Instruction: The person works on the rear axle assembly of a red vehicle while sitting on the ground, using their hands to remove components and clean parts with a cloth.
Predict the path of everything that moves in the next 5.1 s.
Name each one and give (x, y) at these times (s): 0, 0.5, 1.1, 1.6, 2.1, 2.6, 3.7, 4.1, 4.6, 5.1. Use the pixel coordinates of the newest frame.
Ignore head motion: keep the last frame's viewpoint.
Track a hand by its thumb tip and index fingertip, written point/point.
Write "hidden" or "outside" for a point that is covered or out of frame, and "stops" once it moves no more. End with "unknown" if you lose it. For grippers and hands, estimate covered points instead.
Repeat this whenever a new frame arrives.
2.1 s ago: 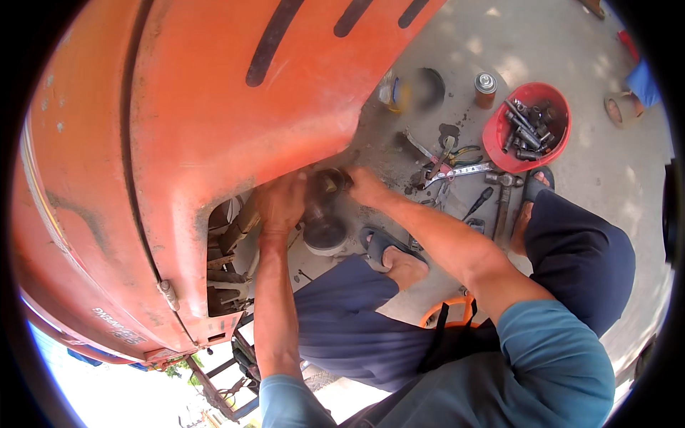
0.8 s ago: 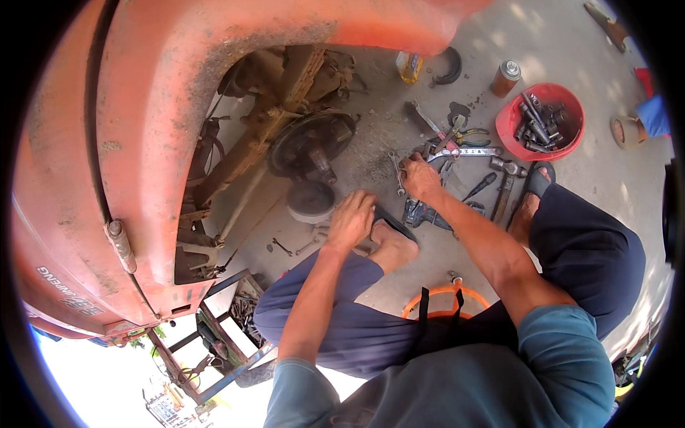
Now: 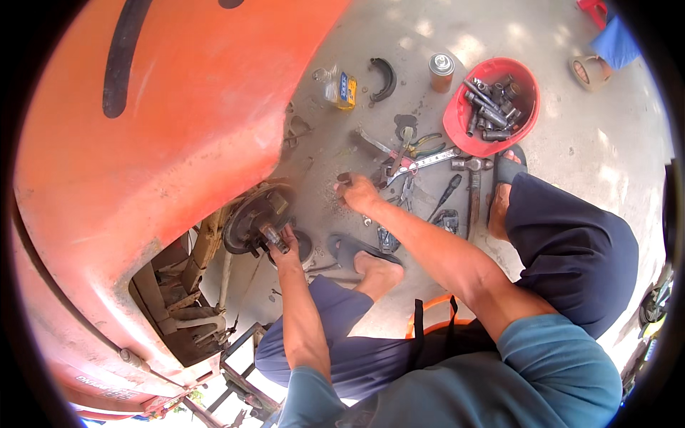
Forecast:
left hand: (266, 232)/(269, 221) (260, 254)/(262, 244) (257, 253)/(260, 242) (249, 258)/(249, 247) (250, 260)/(249, 252) (249, 259)/(249, 254) (262, 247)/(265, 237) (283, 259)/(288, 251) (256, 267)/(259, 256) (254, 267)/(244, 268)
right hand: (335, 185)/(337, 182) (287, 186)/(280, 173) (289, 163)/(283, 163) (293, 173)/(288, 174) (292, 167)/(282, 171) (292, 167)/(284, 168) (291, 169)/(291, 158) (297, 164)/(295, 150) (288, 174)/(288, 158) (284, 179)/(287, 166)

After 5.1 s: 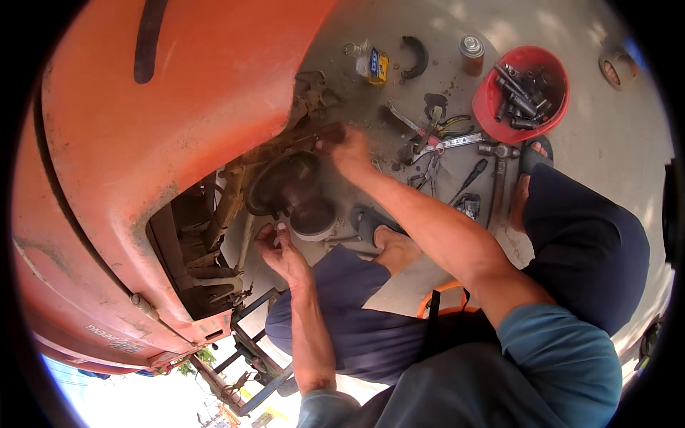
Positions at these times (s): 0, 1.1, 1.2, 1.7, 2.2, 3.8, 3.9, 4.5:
left hand: (279, 223)/(270, 224) (313, 166)/(296, 186) stops
right hand: (319, 143)/(323, 132) (348, 157)/(348, 152) (374, 154)/(373, 149) (415, 97)/(411, 91) (404, 91)/(403, 90) (407, 68)/(403, 61) (409, 74)/(407, 67) (405, 91)/(402, 84)

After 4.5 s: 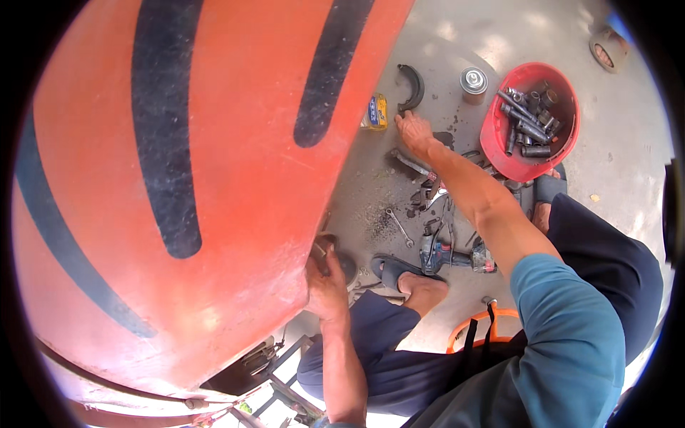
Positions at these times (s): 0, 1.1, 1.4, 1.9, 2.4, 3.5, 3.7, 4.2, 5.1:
left hand: (329, 248)/(318, 269) (333, 245)/(309, 229) (331, 239)/(313, 223) (333, 238)/(315, 224) (335, 231)/(317, 226) (325, 222)/(313, 215) (325, 220)/(315, 214) (324, 220)/(319, 213) (321, 223)/(319, 220)
right hand: (405, 130)/(401, 123) (330, 202)/(325, 195) (327, 202)/(320, 201) (329, 199)/(322, 200) (328, 201)/(323, 203) (321, 205)/(316, 206) (322, 207)/(317, 207) (382, 156)/(380, 154) (405, 133)/(404, 128)

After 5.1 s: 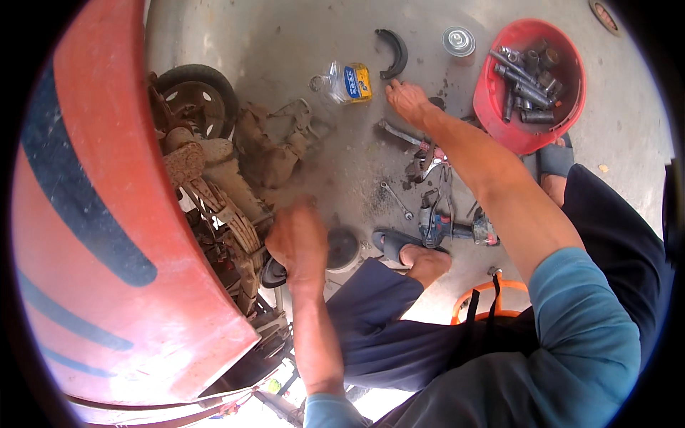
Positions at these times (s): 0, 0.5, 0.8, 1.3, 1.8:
left hand: (308, 210)/(305, 207) (295, 213)/(289, 201) (287, 208)/(285, 198) (289, 203)/(287, 196) (284, 205)/(281, 196)
right hand: (394, 100)/(393, 95) (342, 154)/(339, 150) (318, 166)/(315, 167) (299, 179)/(298, 180) (303, 178)/(299, 175)

